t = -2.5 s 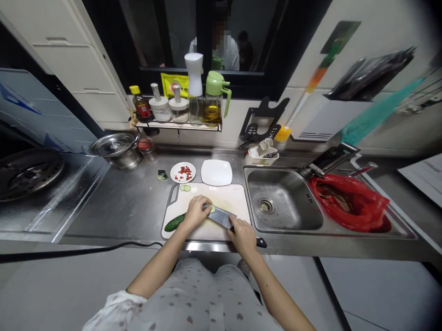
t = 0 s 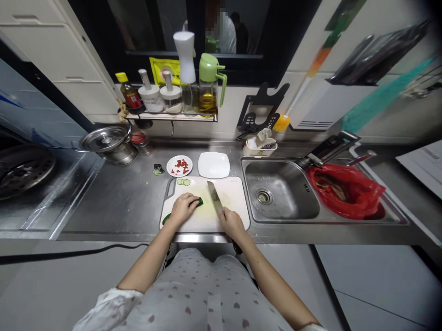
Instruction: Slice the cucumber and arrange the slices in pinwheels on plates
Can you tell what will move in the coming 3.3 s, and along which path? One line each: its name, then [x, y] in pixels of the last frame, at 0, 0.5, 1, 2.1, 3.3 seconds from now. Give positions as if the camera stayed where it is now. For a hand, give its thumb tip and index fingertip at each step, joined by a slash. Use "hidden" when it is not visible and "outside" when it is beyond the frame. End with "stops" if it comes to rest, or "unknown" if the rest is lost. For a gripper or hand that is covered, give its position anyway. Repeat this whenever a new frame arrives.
kitchen knife with black handle: [219, 207] [211, 208] [210, 209] [210, 212] [210, 215]
right hand: [222, 212]/[221, 215] [214, 214]/[215, 216] [214, 215]/[214, 217] [216, 220]/[215, 222] [215, 222]/[214, 222]

